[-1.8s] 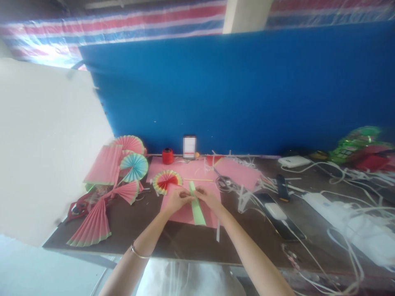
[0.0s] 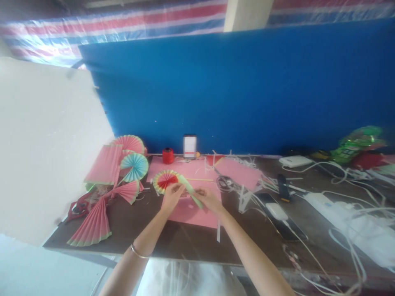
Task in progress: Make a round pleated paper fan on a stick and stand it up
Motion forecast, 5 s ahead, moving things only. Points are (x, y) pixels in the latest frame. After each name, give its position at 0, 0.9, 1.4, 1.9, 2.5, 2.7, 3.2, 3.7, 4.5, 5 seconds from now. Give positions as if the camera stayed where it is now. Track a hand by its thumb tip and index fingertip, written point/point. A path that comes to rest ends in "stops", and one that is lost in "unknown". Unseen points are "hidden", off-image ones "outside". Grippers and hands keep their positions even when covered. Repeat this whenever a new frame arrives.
light green paper strip: (191, 192) (191, 191) (191, 191) (187, 189) (187, 189) (187, 189) (187, 189) (190, 198) (192, 210) (191, 211)
left hand: (186, 184)/(186, 186) (185, 184)/(184, 187) (184, 184)/(184, 187) (180, 181)/(182, 185) (185, 184)/(185, 184) (184, 182)/(184, 185) (183, 183)/(184, 185) (189, 189)/(188, 194) (196, 199)/(196, 204) (196, 199)/(191, 207)

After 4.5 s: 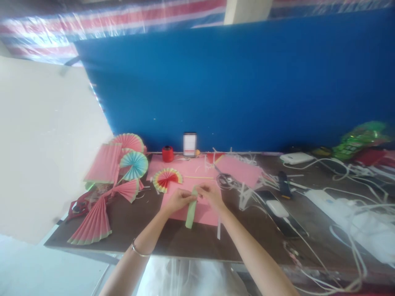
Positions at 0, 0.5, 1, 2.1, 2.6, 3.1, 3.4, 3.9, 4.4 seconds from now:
light green paper strip: (192, 208) (191, 209) (191, 206) (191, 205) (190, 199) (190, 197) (191, 196) (189, 192) (186, 187)
left hand: (196, 198)/(196, 202) (196, 197)/(191, 205) (195, 193)/(195, 201) (194, 191)/(186, 200) (191, 188)/(188, 198) (189, 186)/(187, 196) stops
right hand: (195, 186)/(196, 191) (196, 185)/(196, 190) (197, 184)/(197, 190) (193, 187)/(195, 193) (192, 187)/(193, 193) (190, 189)/(190, 196) stops

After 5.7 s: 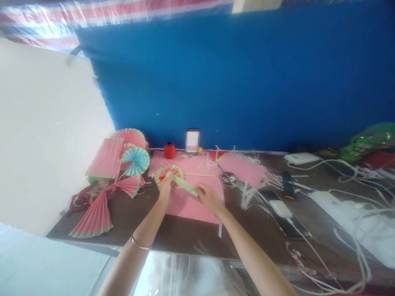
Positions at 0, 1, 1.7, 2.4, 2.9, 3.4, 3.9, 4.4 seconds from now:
light green paper strip: (185, 185) (186, 183) (197, 187) (192, 179) (193, 183) (192, 184) stops
left hand: (173, 171)/(175, 172) (181, 175)/(184, 178) (193, 191)/(193, 187) (183, 178)/(180, 176) (187, 181)/(185, 179) (192, 186)/(194, 185) (192, 185)/(195, 185) (190, 183)/(194, 183)
right hand: (196, 187)/(196, 194) (198, 182)/(195, 186) (205, 178)/(203, 179) (201, 182)/(203, 180) (198, 185)/(197, 182) (198, 185)/(195, 183) (199, 186)/(193, 184) (196, 188)/(191, 186)

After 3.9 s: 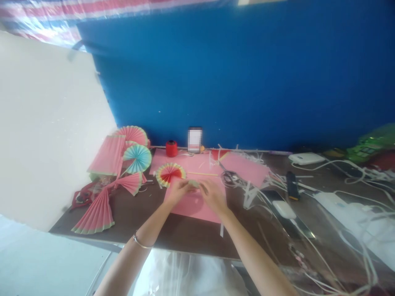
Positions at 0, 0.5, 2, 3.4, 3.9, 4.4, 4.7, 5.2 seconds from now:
left hand: (195, 184)/(197, 184) (192, 182)/(196, 182) (193, 181)/(195, 187) (196, 188)/(194, 187) (189, 178)/(190, 184) (187, 177)/(188, 182) stops

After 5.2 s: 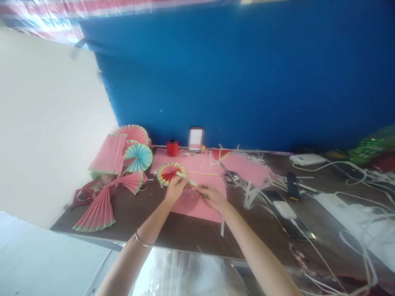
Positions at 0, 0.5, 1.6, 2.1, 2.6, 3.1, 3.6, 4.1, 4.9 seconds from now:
light green paper strip: (191, 183) (191, 182) (190, 181) (187, 180) (185, 182) (196, 186) (198, 186) (199, 186) (199, 180)
right hand: (195, 188)/(196, 189) (195, 188)/(195, 189) (195, 186)/(195, 191) (195, 187)/(197, 193) (193, 189)/(195, 196) (199, 183)/(199, 185) (201, 181)/(201, 186) (205, 178)/(204, 183) (208, 176)/(208, 179)

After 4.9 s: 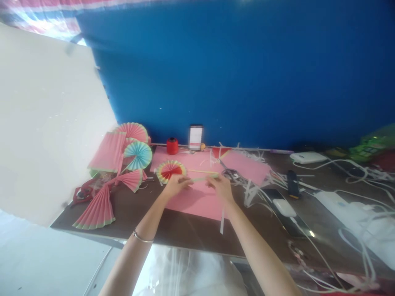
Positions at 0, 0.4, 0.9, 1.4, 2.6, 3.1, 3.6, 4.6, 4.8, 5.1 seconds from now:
light green paper strip: (199, 178) (198, 177) (197, 179) (194, 184) (192, 186) (191, 185) (189, 185) (197, 185) stops
left hand: (193, 181)/(192, 181) (191, 178)/(190, 178) (191, 179)/(190, 179) (190, 180)/(192, 179) (187, 187)/(190, 188) (184, 185)/(187, 184) unknown
right hand: (208, 175)/(208, 177) (208, 175)/(209, 178) (208, 174)/(208, 173) (199, 184)/(196, 183) (196, 188)/(195, 191) (195, 185)/(196, 188) (195, 185)/(196, 187) (198, 184)/(200, 187) (198, 184)/(201, 185) (199, 184)/(204, 186)

